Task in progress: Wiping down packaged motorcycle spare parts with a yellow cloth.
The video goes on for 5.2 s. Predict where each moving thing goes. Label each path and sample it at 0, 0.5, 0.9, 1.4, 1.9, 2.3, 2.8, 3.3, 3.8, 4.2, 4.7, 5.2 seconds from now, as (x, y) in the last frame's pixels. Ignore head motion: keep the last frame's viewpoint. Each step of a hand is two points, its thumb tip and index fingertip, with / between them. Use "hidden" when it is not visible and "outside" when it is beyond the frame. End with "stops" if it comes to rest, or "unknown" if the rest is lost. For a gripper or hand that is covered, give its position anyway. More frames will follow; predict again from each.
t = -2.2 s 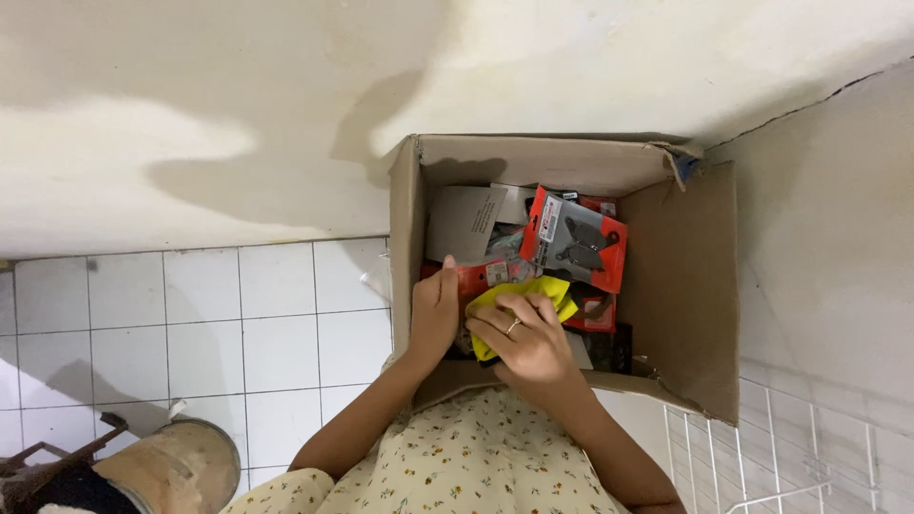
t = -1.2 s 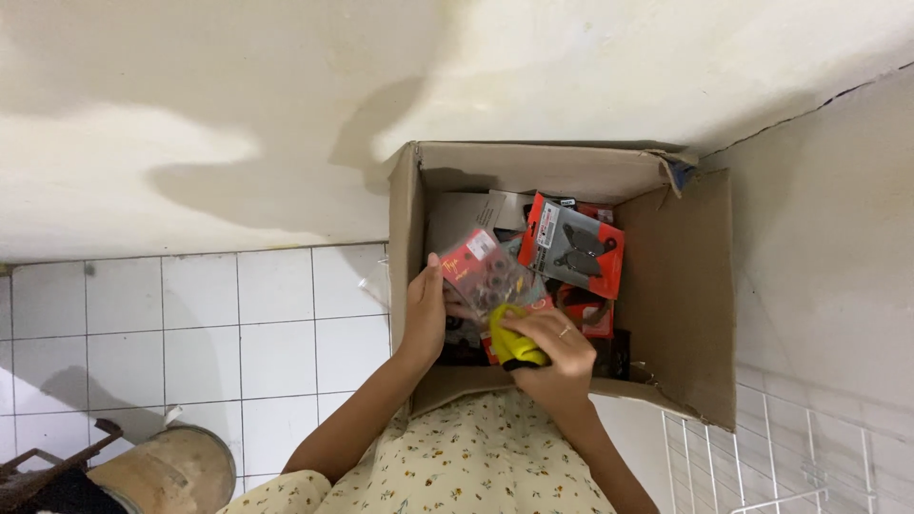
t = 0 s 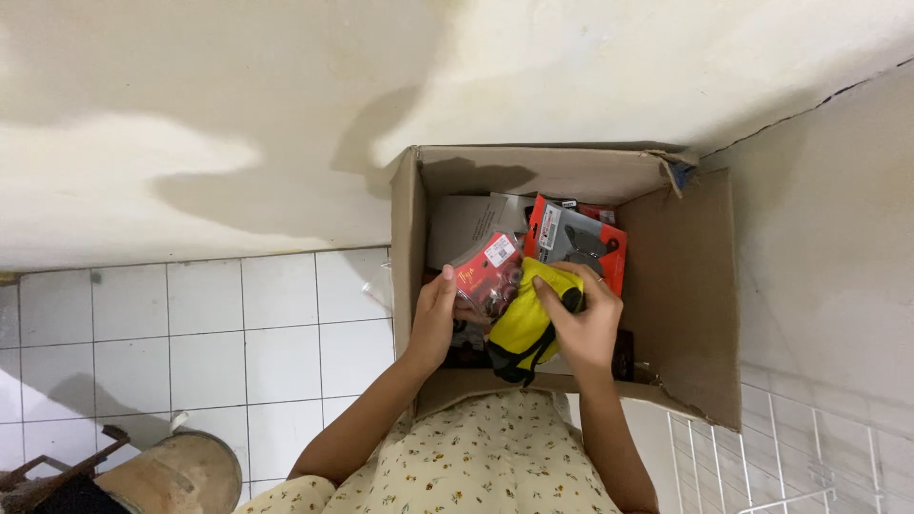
yellow cloth with black trim: (531, 317) (536, 314) (516, 305) (492, 317) (498, 309) (481, 313) (528, 303) (554, 334) (523, 343) (523, 332) (516, 318) (507, 318)
clear blister pack of small parts with red header: (487, 276) (493, 283) (493, 272) (510, 255) (512, 254) (506, 260) (488, 284) (477, 293) (461, 287) stops
left hand: (447, 266)/(481, 279) (461, 277)/(494, 292) (482, 297)/(505, 290) (462, 289)/(488, 304) (463, 290)/(496, 305) (456, 295)/(487, 296) (472, 295)/(465, 333) (439, 278)/(457, 304) (403, 248)/(454, 251) (429, 239)/(493, 247) (418, 259)/(468, 250) (419, 261)/(466, 252)
right hand: (535, 281)/(549, 268) (543, 280)/(553, 266) (514, 281)/(527, 263) (487, 298)/(499, 275) (493, 291)/(498, 269) (476, 319)/(473, 280) (523, 284)/(523, 255) (544, 314)/(540, 295) (511, 338)/(523, 316) (507, 324)/(517, 305) (494, 301)/(497, 292) (491, 314)/(509, 305)

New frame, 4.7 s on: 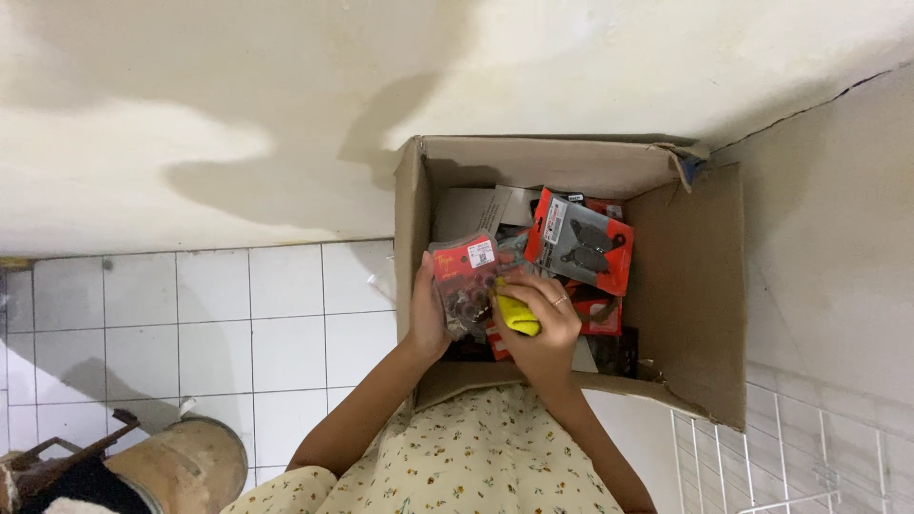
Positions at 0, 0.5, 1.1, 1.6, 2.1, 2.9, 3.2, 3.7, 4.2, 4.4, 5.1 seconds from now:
yellow cloth with black trim: (517, 313) (508, 313) (500, 320) (501, 319) (520, 302) (532, 299) (526, 298) (522, 300) (514, 311) (491, 328) (495, 322)
right hand: (495, 296)/(498, 286) (492, 308)/(510, 300) (482, 315)/(503, 308) (484, 314)/(502, 306) (504, 297)/(525, 292) (510, 292)/(517, 273) (508, 292)/(508, 274) (512, 294)/(507, 278) (499, 300)/(499, 288) (479, 324)/(478, 308) (475, 319)/(477, 305)

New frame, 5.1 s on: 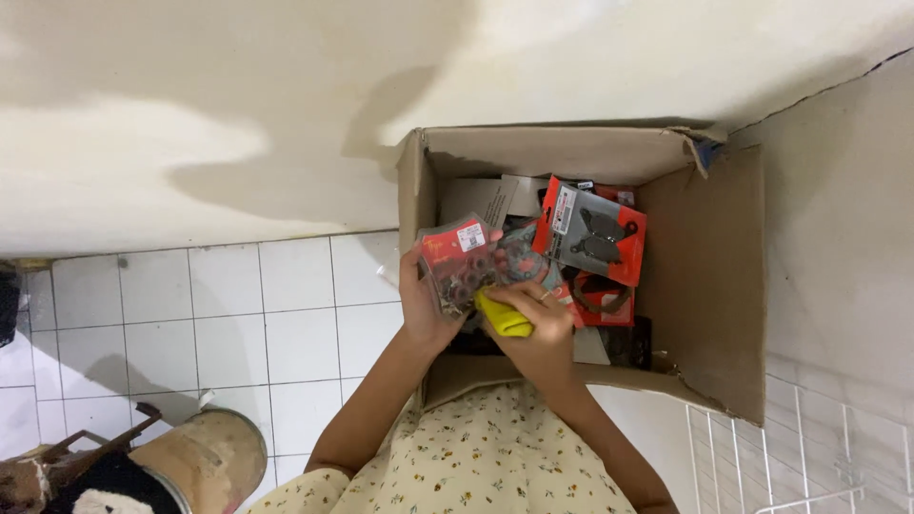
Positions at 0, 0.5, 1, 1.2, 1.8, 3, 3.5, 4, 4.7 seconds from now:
yellow cloth with black trim: (503, 314) (474, 324) (484, 340) (505, 306) (505, 274) (491, 302) (533, 266) (546, 260) (534, 274)
clear blister pack of small parts with red header: (458, 263) (472, 261) (490, 275) (486, 277) (478, 287) (483, 269) (482, 283) (490, 290) (482, 284)
left hand: (409, 235)/(482, 226) (431, 248)/(464, 218) (446, 253)/(503, 238) (458, 250)/(488, 239) (452, 245)/(498, 224) (445, 242)/(490, 219) (465, 237)/(489, 220) (463, 253)/(505, 231) (447, 256)/(491, 230)
right hand: (482, 311)/(483, 298) (455, 316)/(457, 302) (475, 328)/(465, 313) (492, 311)/(482, 292) (488, 270)/(486, 253) (476, 287)/(478, 270) (512, 271)/(517, 253) (522, 258)/(531, 246) (514, 270)/(518, 259)

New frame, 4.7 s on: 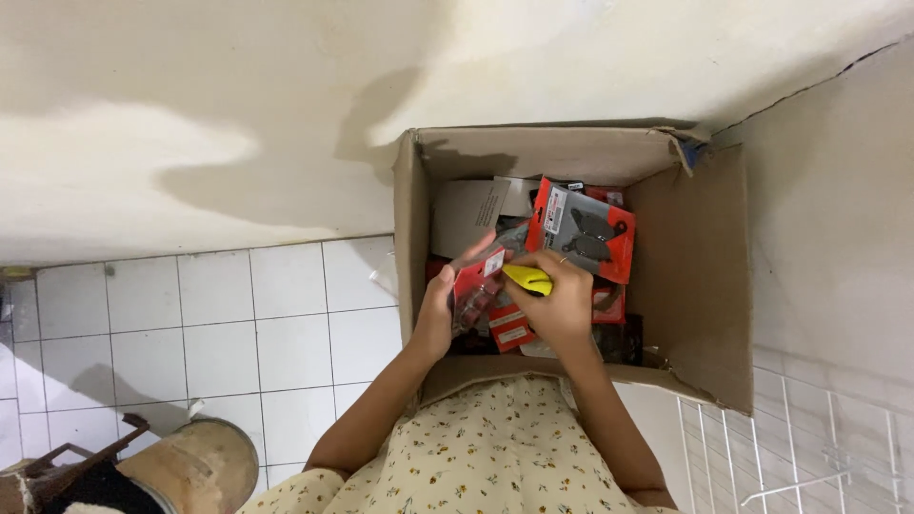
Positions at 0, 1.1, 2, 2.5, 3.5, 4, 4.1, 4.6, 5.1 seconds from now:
yellow cloth with black trim: (528, 278) (493, 269) (468, 345) (526, 306) (485, 284) (472, 293) (472, 288) (506, 305) (505, 291)
clear blister pack of small parts with red header: (477, 288) (474, 300) (465, 268) (468, 278) (463, 290) (463, 319) (464, 317) (468, 280) (467, 278)
left hand: (442, 262)/(485, 235) (458, 242)/(485, 234) (411, 243)/(460, 219) (415, 236)/(465, 218) (443, 259)/(461, 247) (460, 238)/(501, 239) (445, 247)/(470, 244) (432, 252)/(479, 241) (437, 242)/(471, 233)
right hand: (509, 275)/(512, 264) (477, 271)/(480, 253) (453, 330)/(453, 323) (498, 299)/(516, 278) (470, 277)/(472, 259) (464, 290)/(453, 272) (466, 284)/(455, 262) (500, 311)/(496, 286) (486, 299)/(494, 286)

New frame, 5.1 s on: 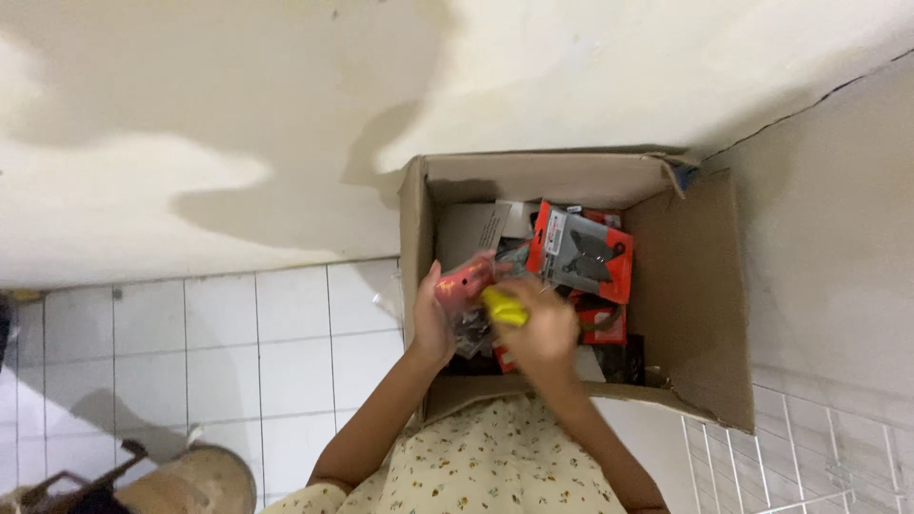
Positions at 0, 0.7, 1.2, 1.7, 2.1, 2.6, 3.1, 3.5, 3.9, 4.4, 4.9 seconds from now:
yellow cloth with black trim: (503, 306) (489, 319) (599, 196) (599, 196) (599, 196) (599, 196) (599, 196) (599, 196) (599, 196) (589, 195) (560, 168)
clear blister pack of small parts with red header: (466, 293) (383, 333) (432, 420) outside outside outside outside outside hidden hidden hidden
left hand: (437, 258)/(469, 250) (357, 342)/(373, 310) unknown
right hand: (484, 314)/(491, 301) (466, 340)/(488, 302) (486, 511)/(479, 479) outside outside outside outside outside (528, 404)/(521, 418) (596, 193)/(615, 206) (563, 203)/(574, 188)

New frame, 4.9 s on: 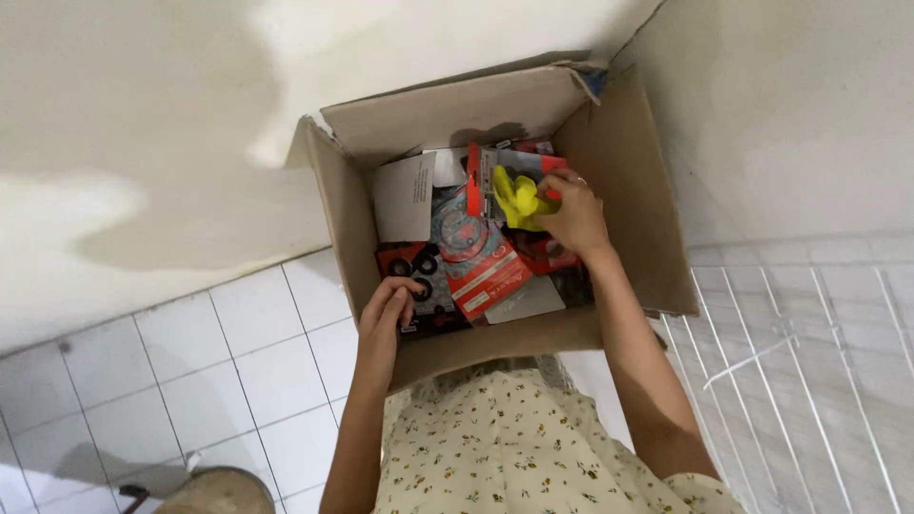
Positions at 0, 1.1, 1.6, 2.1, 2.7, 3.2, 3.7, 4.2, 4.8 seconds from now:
yellow cloth with black trim: (520, 200) (752, 174) (740, 194) (728, 200) (646, 226) (740, 195) (744, 184) (729, 190) (695, 190)
red and grey brake pad packet: (500, 178) (500, 178) (500, 178) (500, 178) (534, 197) (559, 209) (551, 244) (552, 297) (552, 297)
orange and white packet of black springs: (526, 300) hidden hidden (557, 315) (516, 197) (514, 314) (514, 314) (514, 314) hidden
left hand: (404, 287)/(421, 292) (555, 318)/(557, 308) (543, 311)/(556, 311) (540, 301)/(544, 302) (452, 186)/(437, 160) (511, 252)/(513, 248) (529, 247)/(528, 236) (577, 246)/(569, 237) (546, 210)/(542, 196)
right hand: (533, 220)/(541, 201) (728, 199)/(722, 183) (741, 194)/(723, 173) (742, 179)/(712, 163) (598, 191)/(622, 168) (762, 166)/(733, 170) (749, 157)/(725, 168) (752, 159)/(723, 159) (709, 154)/(687, 161)

